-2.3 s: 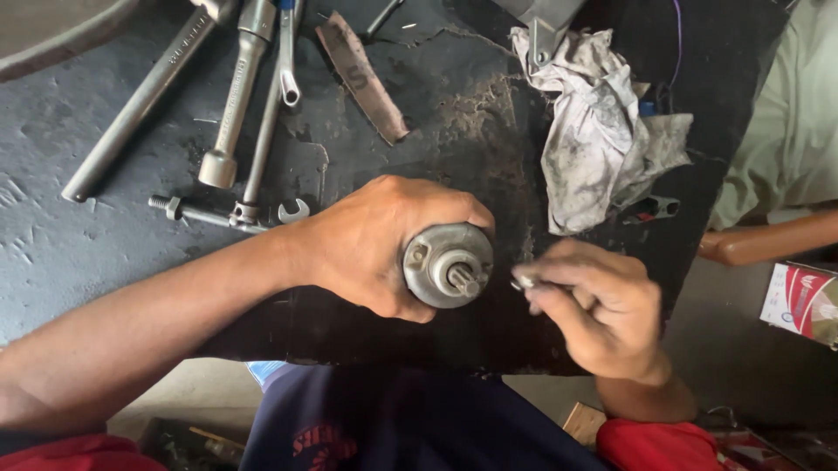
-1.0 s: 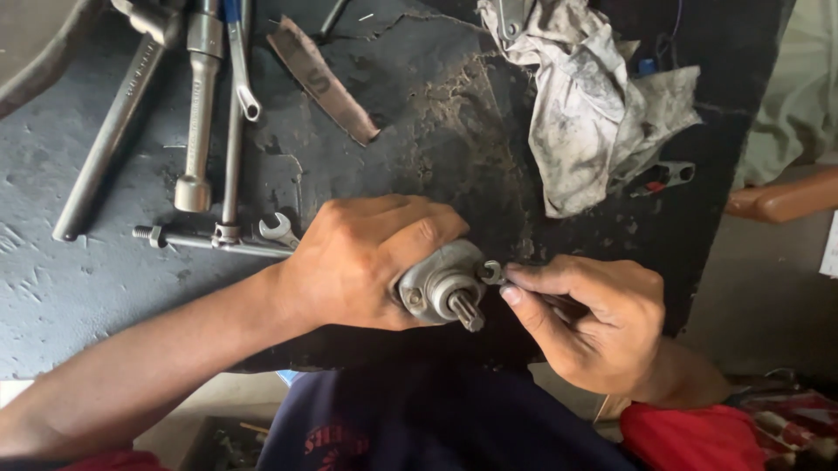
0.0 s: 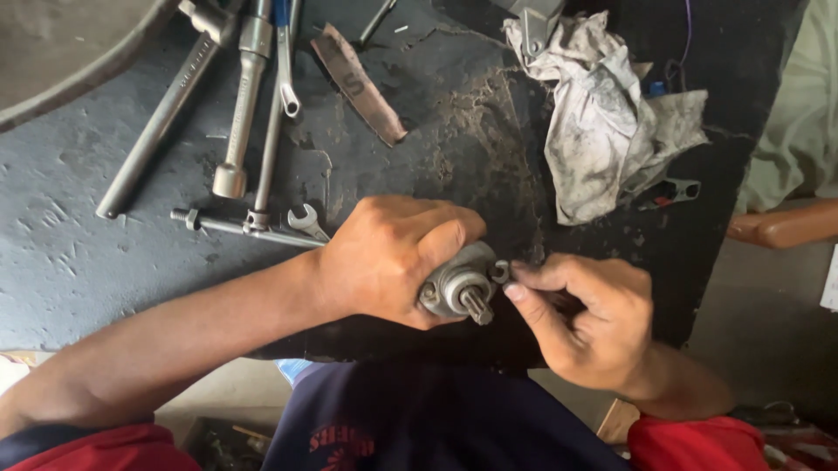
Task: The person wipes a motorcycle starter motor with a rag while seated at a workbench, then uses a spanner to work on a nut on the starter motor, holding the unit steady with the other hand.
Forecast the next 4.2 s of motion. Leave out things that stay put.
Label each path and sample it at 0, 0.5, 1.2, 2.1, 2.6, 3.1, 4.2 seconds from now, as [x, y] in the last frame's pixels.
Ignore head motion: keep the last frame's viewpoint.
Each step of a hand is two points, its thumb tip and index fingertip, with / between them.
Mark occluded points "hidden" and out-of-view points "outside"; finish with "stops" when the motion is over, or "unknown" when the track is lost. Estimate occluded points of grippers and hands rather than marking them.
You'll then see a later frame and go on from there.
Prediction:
small silver open-ended spanner: [537, 288] [525, 281] [507, 285] [505, 290] [517, 270] [533, 233] [532, 328]
left hand: [472, 294]/[464, 237] [461, 302]/[472, 231] [467, 285]/[482, 243] [466, 294]/[479, 249] [473, 289]/[483, 238] [484, 294]/[477, 226] [471, 313]/[479, 244]
right hand: [512, 280]/[525, 278] [513, 281]/[525, 280] [505, 292]/[539, 314] [501, 296]/[532, 311] [520, 273]/[549, 301] [543, 236]/[585, 261] [512, 317]/[522, 301]

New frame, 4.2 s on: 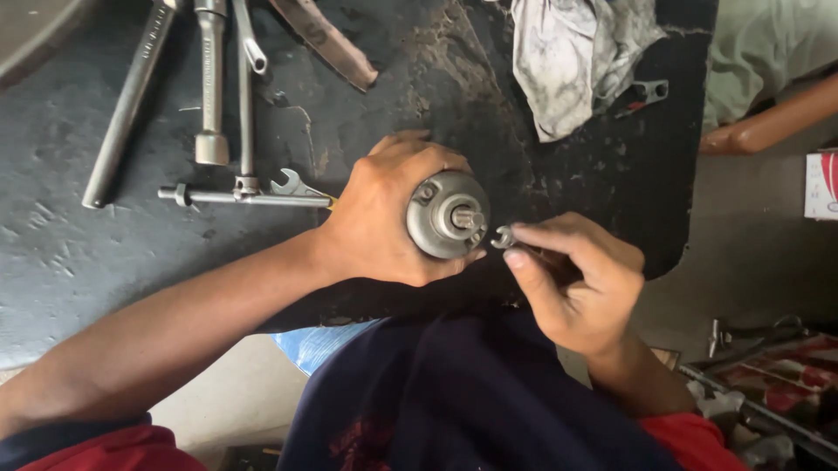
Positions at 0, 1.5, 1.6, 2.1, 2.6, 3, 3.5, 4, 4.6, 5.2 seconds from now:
grey metal starter motor: [446, 215] [456, 226] [457, 225] [454, 224] [457, 223] [462, 230] [455, 226] [464, 224] [467, 216] [464, 232]
small silver open-ended spanner: [534, 253] [509, 262] [509, 262] [488, 257] [492, 251] [501, 261] [512, 271] [505, 260] [513, 242] [538, 247]
left hand: [473, 253]/[467, 178] [471, 244]/[467, 185] [466, 247]/[466, 184] [461, 256]/[466, 190] [457, 262]/[476, 190] [466, 257]/[474, 185] [466, 259]/[477, 191] [481, 242]/[475, 179] [479, 242]/[475, 171] [486, 248]/[474, 183]
right hand: [513, 246]/[520, 228] [500, 253]/[509, 253] [502, 251]/[509, 250] [514, 253]/[494, 236] [496, 253]/[502, 237] [499, 256]/[514, 252] [505, 269]/[520, 261] [508, 258]/[511, 243] [525, 238]/[527, 235] [520, 243]/[524, 228]

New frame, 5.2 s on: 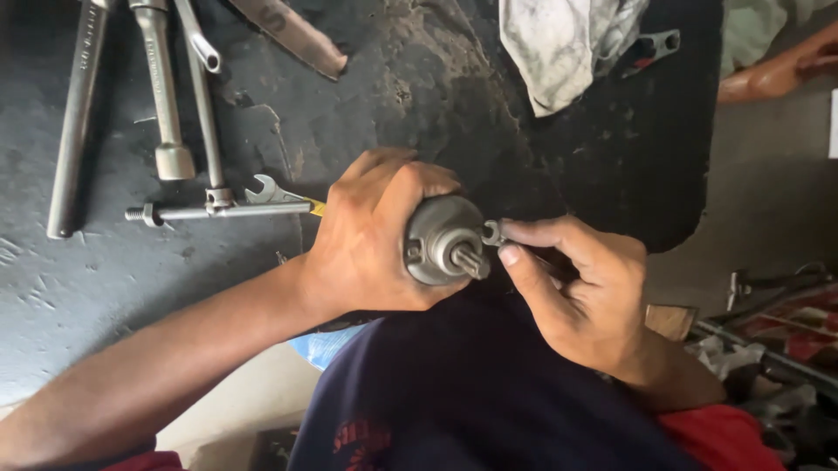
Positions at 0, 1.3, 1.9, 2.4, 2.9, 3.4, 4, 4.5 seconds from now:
grey metal starter motor: [443, 239] [461, 260] [429, 267] [418, 269] [410, 289] [405, 295] [393, 258] [395, 242]
small silver open-ended spanner: [526, 249] [492, 255] [471, 264] [492, 293] [486, 334] [470, 349] [480, 298] [479, 295]
T-handle socket wrench: [207, 124] [207, 124] [207, 124] [207, 124] [207, 124] [190, 143] outside [572, 227]
brown sandpaper strip: [291, 31] [291, 31] [291, 31] [291, 31] [291, 31] [291, 31] [221, 142] [202, 179]
ring spanner with blue tape: [195, 31] [195, 31] [195, 31] [195, 31] [195, 31] [195, 31] outside [208, 45]
left hand: [469, 253]/[447, 187] [480, 239]/[460, 212] [463, 267]/[439, 212] [440, 299]/[445, 224] [432, 311]/[431, 251] [426, 314]/[414, 254] [426, 284]/[404, 217] [420, 271]/[403, 199]
right hand: [506, 245]/[510, 228] [495, 252]/[524, 298] [473, 260]/[486, 297] [479, 250]/[471, 284] [270, 91]/[259, 77] [194, 139]/[154, 118] [389, 9]/outside [592, 235]/[578, 211]

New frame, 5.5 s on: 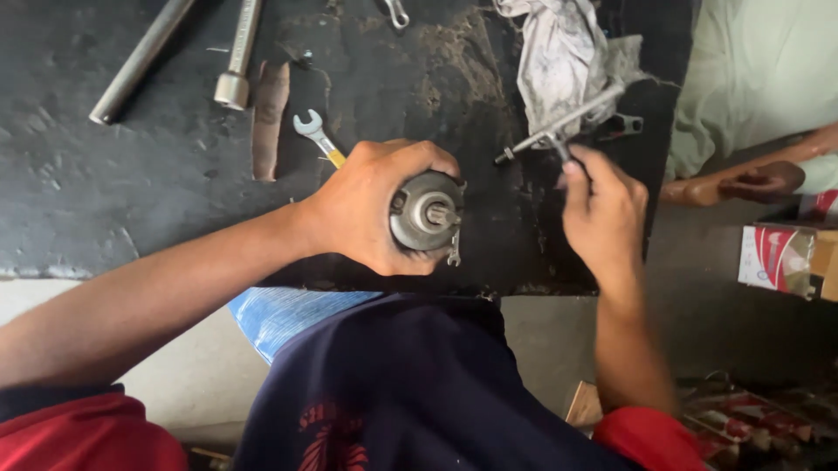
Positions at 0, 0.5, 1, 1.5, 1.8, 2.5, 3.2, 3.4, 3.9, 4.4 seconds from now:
grey metal starter motor: [426, 212] [431, 213] [432, 218] [438, 223] [441, 222] [440, 240] [447, 247] [452, 244] [452, 246] [448, 255]
small silver open-ended spanner: [456, 245] [465, 227] [502, 225] [502, 241] [501, 235] [499, 248] [484, 252] [481, 248] [481, 246] [479, 253]
T-handle socket wrench: [570, 160] [583, 182] stops
left hand: [436, 248]/[450, 181] [450, 254]/[455, 180] [455, 257]/[461, 176] [461, 260]/[462, 182] [454, 245]/[457, 182] [452, 267]/[460, 200] [470, 265]/[463, 205] [472, 248]/[468, 200] [464, 254]/[466, 202] [453, 267]/[469, 211]
right hand: [572, 163]/[571, 150] [464, 233]/[476, 223] [520, 229]/[510, 210] [498, 240]/[496, 220] [493, 233]/[495, 224] [488, 249]/[490, 235] [487, 251]/[488, 251] [487, 247]/[497, 266] [485, 253]/[493, 263] [481, 263]/[495, 275]

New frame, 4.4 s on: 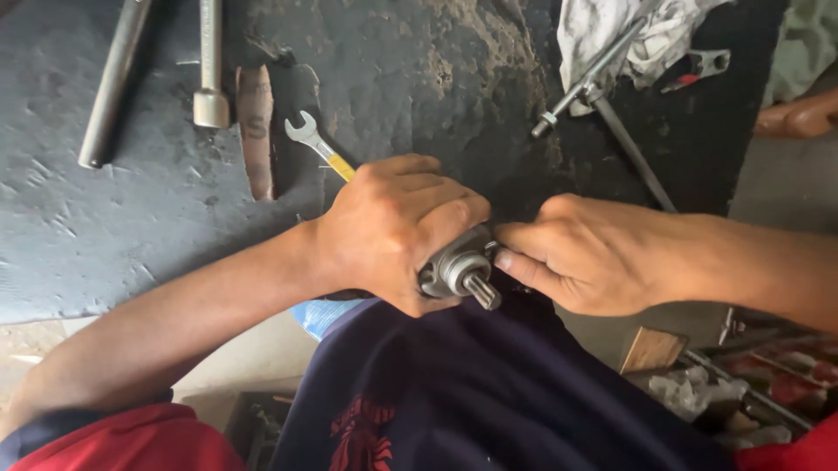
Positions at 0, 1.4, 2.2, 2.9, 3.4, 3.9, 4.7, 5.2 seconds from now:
grey metal starter motor: [456, 262] [453, 267] [428, 271] [461, 282] [451, 267] [451, 271] [433, 279] [427, 261]
small silver open-ended spanner: [496, 246] [503, 255] [498, 274] [493, 280] [493, 281] [492, 285] [500, 266] [506, 253]
left hand: [465, 270]/[474, 210] [455, 279]/[467, 214] [443, 304]/[455, 232] [473, 265]/[469, 230] [469, 248]/[477, 243] [466, 250]/[474, 241] [438, 303]/[470, 242] [457, 296]/[456, 221]
right hand: [500, 261]/[518, 269] [508, 262]/[542, 295] [513, 279]/[511, 331] [501, 285]/[508, 343] [494, 295]/[490, 314] [491, 303]/[501, 309] [545, 268]/[570, 254] [506, 262]/[505, 234]

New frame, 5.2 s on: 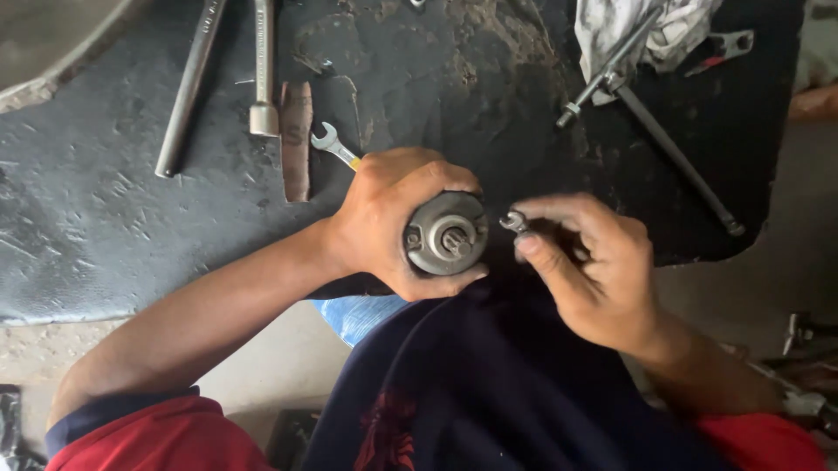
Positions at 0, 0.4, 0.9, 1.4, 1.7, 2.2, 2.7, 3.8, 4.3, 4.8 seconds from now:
grey metal starter motor: [445, 234] [448, 237] [447, 244] [446, 231] [448, 234] [466, 248] [470, 261] [459, 222] [446, 222] [413, 250]
small silver open-ended spanner: [524, 226] [512, 238] [497, 243] [495, 223] [514, 234] [541, 255] [516, 247] [521, 208] [495, 207] [473, 258]
left hand: [476, 269]/[470, 193] [477, 268]/[475, 195] [468, 269]/[471, 205] [465, 270]/[474, 200] [474, 270]/[473, 197] [497, 260]/[474, 202] [500, 270]/[477, 209] [478, 258]/[475, 188] [465, 262]/[466, 197] [419, 295]/[455, 212]
right hand: [523, 235]/[523, 208] [507, 241]/[513, 228] [504, 246]/[509, 239] [517, 228]/[516, 215] [518, 240]/[517, 223] [521, 242]/[523, 233] [527, 243]/[532, 240] [515, 223]/[536, 215] [518, 219]/[559, 210] [487, 280]/[502, 292]

